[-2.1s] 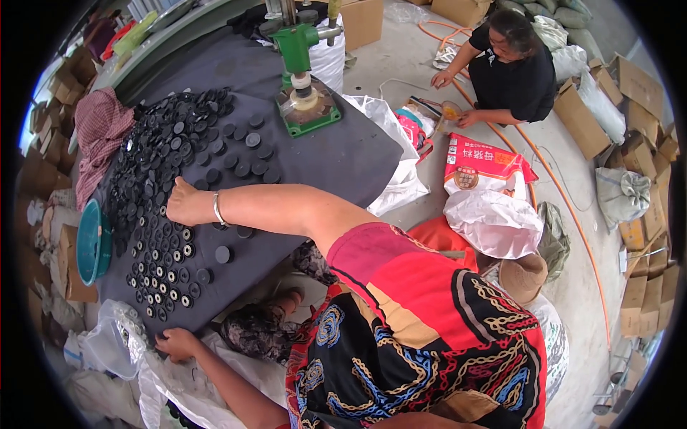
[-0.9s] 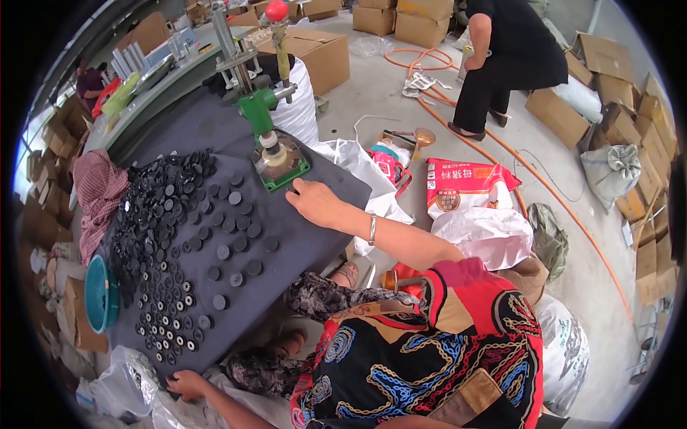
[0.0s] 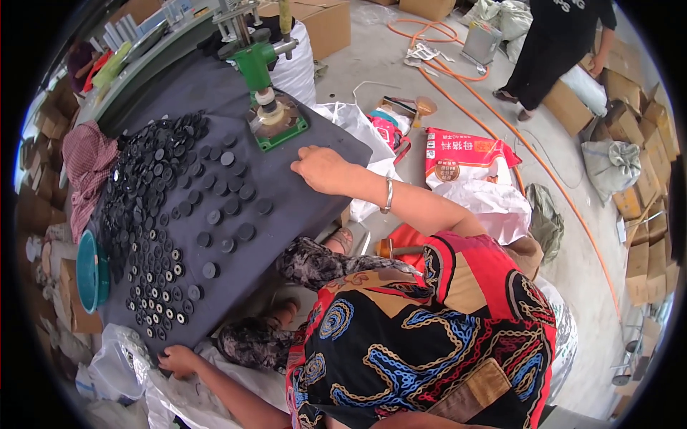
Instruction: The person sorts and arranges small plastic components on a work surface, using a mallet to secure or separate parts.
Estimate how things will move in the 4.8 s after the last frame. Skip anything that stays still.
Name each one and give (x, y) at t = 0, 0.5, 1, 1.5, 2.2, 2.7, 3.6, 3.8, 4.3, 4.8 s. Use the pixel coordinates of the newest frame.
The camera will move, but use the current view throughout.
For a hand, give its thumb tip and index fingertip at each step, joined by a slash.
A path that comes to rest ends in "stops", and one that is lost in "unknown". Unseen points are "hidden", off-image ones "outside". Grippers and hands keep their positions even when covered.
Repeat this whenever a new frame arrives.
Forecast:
left hand: (164, 351)/(158, 355) (164, 350)/(157, 352) (163, 351)/(156, 354) (162, 352)/(155, 356) (162, 352)/(156, 355) (164, 350)/(157, 354) (175, 348)/(166, 351) (175, 347)/(166, 351) (178, 343)/(173, 346) (157, 340)/(158, 339)
right hand: (305, 173)/(300, 171) (306, 173)/(305, 171) (302, 176)/(302, 175) (300, 178)/(300, 176) (303, 177)/(302, 175) (304, 176)/(303, 174) (178, 239)/(168, 233) (179, 239)/(168, 234) (180, 234)/(177, 229) (178, 238)/(175, 232)

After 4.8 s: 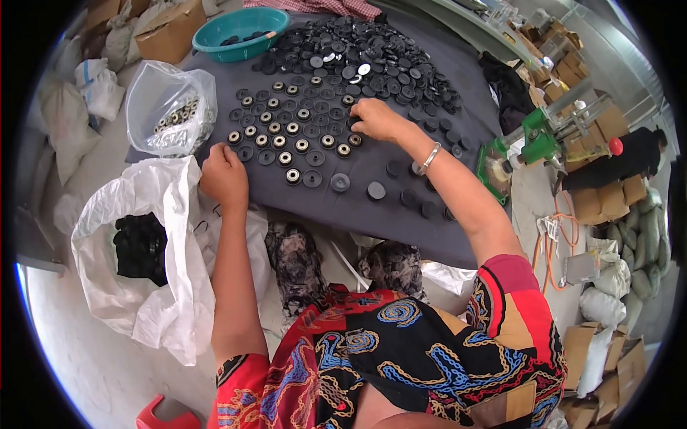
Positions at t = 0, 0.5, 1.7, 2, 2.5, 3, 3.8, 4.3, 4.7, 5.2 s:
black plastic disc cap: (353, 121) (351, 121) (359, 118) (360, 127) (356, 135) (371, 142) (371, 142) (371, 142) hidden hidden
black plastic disc cap: hidden hidden hidden hidden (353, 110) (356, 122) (358, 122) (359, 123) (346, 145) (346, 146)
left hand: (226, 146)/(225, 147) (225, 148)/(224, 148) (225, 148)/(225, 148) (224, 149)/(224, 148) (224, 148)/(224, 147) (229, 148)/(229, 146) (239, 146)/(240, 145) (227, 152)/(227, 149) stops
right hand: (354, 128)/(356, 121) (350, 127)/(355, 119) (358, 125)/(356, 116) (362, 136)/(358, 125) (360, 144)/(354, 130) (358, 128)/(355, 118) (365, 119)/(363, 105) (364, 132)/(360, 121) (348, 154)/(345, 139) (349, 156)/(345, 141)

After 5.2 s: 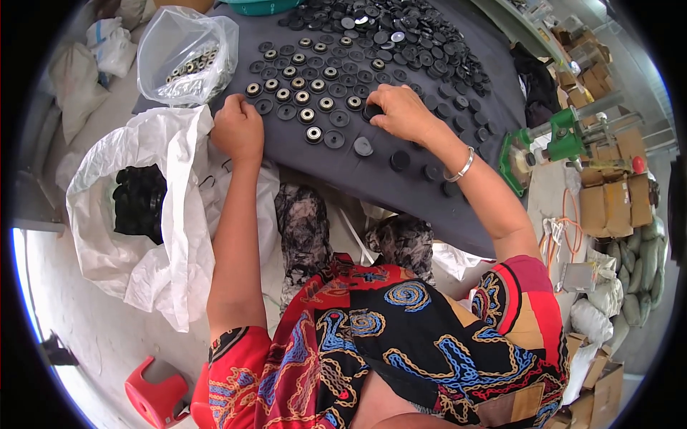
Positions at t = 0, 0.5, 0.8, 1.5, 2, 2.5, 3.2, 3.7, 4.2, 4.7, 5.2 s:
black plastic disc cap: hidden hidden hidden hidden hidden hidden (365, 92) (356, 101) (356, 104) (356, 107) hidden
left hand: (242, 104)/(242, 101) (247, 99)/(247, 96) (247, 105)/(248, 101) (258, 99)/(255, 96) (259, 102)/(257, 99) (245, 101)/(245, 98) stops
right hand: (374, 121)/(372, 106) (382, 124)/(384, 111) (355, 121)/(348, 105) (354, 119)/(344, 109) (359, 126)/(347, 108) (352, 117)/(346, 107) (365, 104)/(359, 88) (357, 112)/(354, 96) (317, 142)/(324, 125) (310, 146)/(310, 133) (336, 148)/(337, 130)

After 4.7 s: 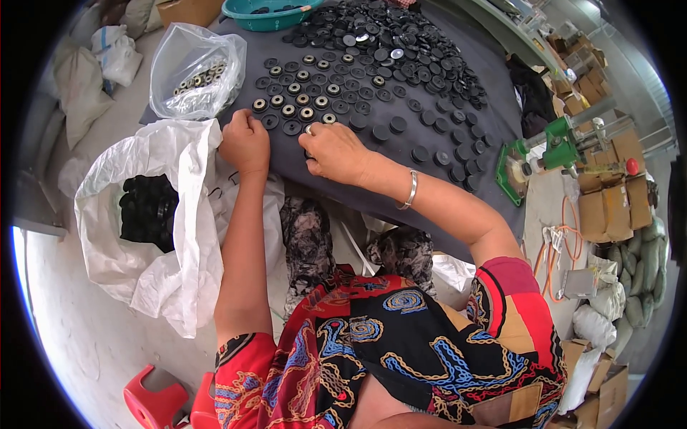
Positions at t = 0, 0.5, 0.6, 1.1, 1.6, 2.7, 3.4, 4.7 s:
black plastic disc cap: (337, 152) (337, 151) (334, 149) (324, 148) (313, 148) (332, 153) stops
black plastic disc cap: hidden hidden hidden hidden hidden hidden (333, 90) (334, 119)
right hand: (314, 160)/(313, 148) (339, 162)/(340, 144) (335, 160)/(336, 144) (348, 152)/(341, 143) (318, 156)/(316, 145) (345, 104)/(340, 104) (342, 108)/(337, 97) (340, 128)/(333, 114)

